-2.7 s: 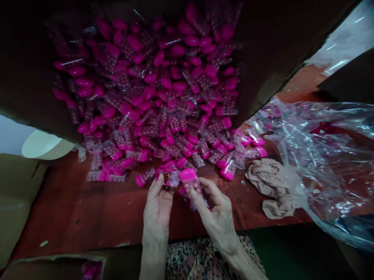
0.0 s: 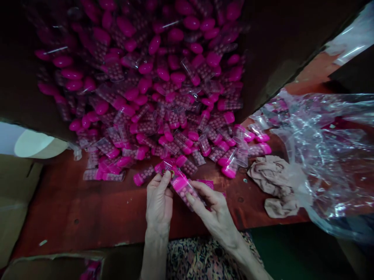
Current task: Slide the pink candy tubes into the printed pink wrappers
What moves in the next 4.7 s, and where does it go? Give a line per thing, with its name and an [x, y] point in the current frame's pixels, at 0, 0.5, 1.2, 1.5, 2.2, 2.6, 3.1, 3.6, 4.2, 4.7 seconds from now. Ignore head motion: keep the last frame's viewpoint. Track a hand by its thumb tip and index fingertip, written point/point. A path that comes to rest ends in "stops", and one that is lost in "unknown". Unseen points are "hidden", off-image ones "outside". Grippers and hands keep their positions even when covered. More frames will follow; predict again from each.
printed pink wrapper: [170, 171] [170, 171] [172, 169] [173, 167] [174, 168] [173, 171] [170, 172] [171, 175] [173, 178] [175, 177]
left hand: [171, 171]/[170, 170] [167, 170]/[169, 170] [179, 173]/[177, 169] [180, 175]/[179, 170] [184, 179]/[183, 176] [179, 179]/[183, 177] [177, 179]/[182, 175] [182, 184]/[187, 180] [188, 185]/[195, 183] [183, 184]/[184, 187]
right hand: [189, 194]/[184, 186] [187, 195]/[183, 184] [190, 195]/[185, 183] [191, 192]/[188, 182] [191, 195]/[190, 180] [187, 196]/[185, 185] [186, 197]/[182, 188] [188, 196]/[186, 188] [185, 199]/[181, 189] [181, 204]/[186, 191]

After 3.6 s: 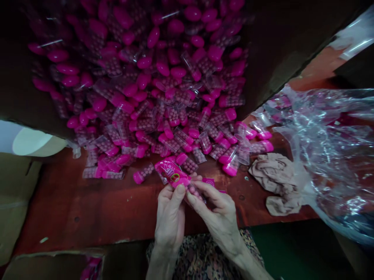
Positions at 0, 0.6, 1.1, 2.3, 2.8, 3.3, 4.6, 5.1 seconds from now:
printed pink wrapper: hidden hidden hidden [193, 193] [193, 193] [193, 193] [182, 192] [175, 173]
crumpled beige cloth: [275, 180] [275, 180] [275, 180] [276, 175] [281, 173] [282, 177] [275, 182] [275, 182]
left hand: [182, 182]/[187, 178] [188, 183]/[195, 181] [183, 182]/[185, 185] [91, 232]/[99, 222] [281, 184]/[286, 169] [247, 193]/[253, 175] [185, 191]/[183, 196] [173, 174]/[166, 167]
right hand: [188, 195]/[186, 186] [185, 197]/[181, 187] [181, 202]/[186, 189] [269, 177]/[270, 169] unknown

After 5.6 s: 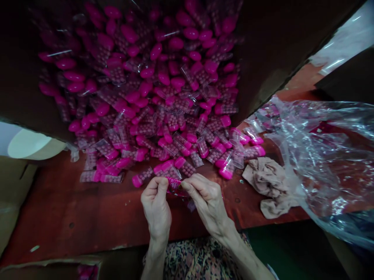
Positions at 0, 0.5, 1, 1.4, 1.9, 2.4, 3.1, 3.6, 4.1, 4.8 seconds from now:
pink-capped candy tube: [185, 166] [184, 166] [190, 172] [189, 181] [186, 183] [186, 184] [184, 188] [184, 186] [184, 185] [180, 186]
printed pink wrapper: [174, 184] [174, 184] [160, 180] [163, 179] [163, 176] [166, 170] [165, 165] [167, 168] [171, 170] [168, 175]
left hand: [166, 178]/[166, 183] [165, 180]/[161, 180] [148, 179]/[145, 179] [153, 177]/[149, 177] [164, 175]/[157, 172] [169, 172]/[165, 171] [167, 172]/[178, 177] [174, 175]/[179, 176] [180, 178]/[183, 176] [175, 182]/[177, 181]
right hand: [183, 182]/[182, 194] [190, 169]/[186, 163] [187, 176]/[191, 175] [183, 187]/[188, 183] [183, 188]/[186, 184] [183, 188]/[185, 186] [182, 191]/[181, 185] [181, 191]/[181, 186] [181, 191]/[183, 184] [179, 195]/[179, 189]

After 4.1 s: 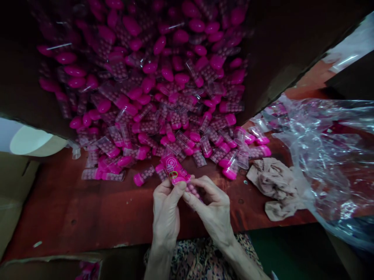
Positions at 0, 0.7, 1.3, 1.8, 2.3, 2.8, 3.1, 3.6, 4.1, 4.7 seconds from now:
pink-capped candy tube: [187, 185] [182, 186] [181, 186] [183, 190] [75, 229] hidden hidden hidden hidden hidden
printed pink wrapper: [174, 170] [170, 174] [171, 174] [179, 184] [68, 230] hidden hidden hidden hidden hidden
printed pink wrapper: hidden hidden hidden hidden [191, 195] [191, 195] [190, 194] [186, 197] [187, 199] [183, 195]
left hand: [183, 178]/[186, 176] [178, 182]/[180, 181] [178, 182]/[180, 183] [188, 198]/[187, 201] [117, 222]/[125, 219] [145, 205]/[147, 199] [165, 202]/[164, 197] [181, 199]/[183, 196] [187, 194]/[186, 195] [180, 193]/[184, 199]
right hand: [184, 192]/[186, 185] [182, 196]/[182, 190] [180, 200]/[186, 189] [181, 205]/[200, 197] [222, 186]/[225, 185] unknown

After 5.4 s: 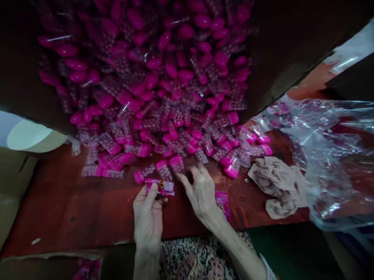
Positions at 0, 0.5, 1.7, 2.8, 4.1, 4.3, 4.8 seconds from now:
pink-capped candy tube: [186, 177] [193, 184] [193, 188] [198, 190] [202, 186] [200, 188] [197, 188]
printed pink wrapper: [160, 187] [161, 180] [170, 182] [176, 181] [178, 179] stops
left hand: [157, 183]/[155, 182] [156, 178]/[154, 179] [169, 177]/[168, 176] [176, 180]/[174, 177] [177, 176]/[175, 177] stops
right hand: [181, 172]/[184, 172] [195, 189]/[199, 192] [195, 191]/[200, 198] [197, 192]/[203, 197] [205, 188]/[210, 193] [201, 190]/[205, 196] [200, 191]/[198, 191]

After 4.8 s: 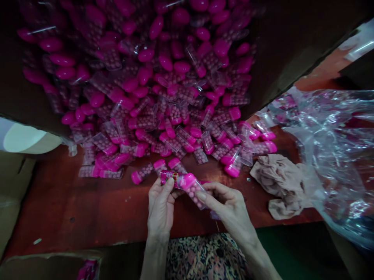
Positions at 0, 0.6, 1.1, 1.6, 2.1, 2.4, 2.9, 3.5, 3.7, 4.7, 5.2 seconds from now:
printed pink wrapper: [172, 179] [169, 173] [168, 178] [175, 173] [182, 176] [176, 180] [183, 180] [186, 183] [192, 188] hidden hidden
crumpled beige cloth: [278, 183] [278, 183] [278, 183] [278, 183] [278, 183] [278, 183] [278, 183] [278, 183] [278, 183] [281, 177] [284, 174]
left hand: [174, 178]/[172, 176] [176, 178]/[175, 176] [184, 184]/[183, 180] [190, 188]/[188, 183] [193, 191]/[193, 187] [190, 186]/[194, 184] [194, 189]/[197, 191] [191, 189]/[195, 192] [202, 197]/[206, 194] [121, 205]/[125, 199] [280, 182]/[283, 172]
right hand: [198, 193]/[196, 193] [196, 195]/[194, 190] [197, 197]/[196, 191] [198, 200]/[197, 197] [199, 199]/[198, 197] [193, 202]/[194, 201] [197, 199]/[197, 198] [194, 204]/[198, 182] [200, 202]/[199, 193] [275, 177]/[282, 165] [299, 184]/[286, 180]

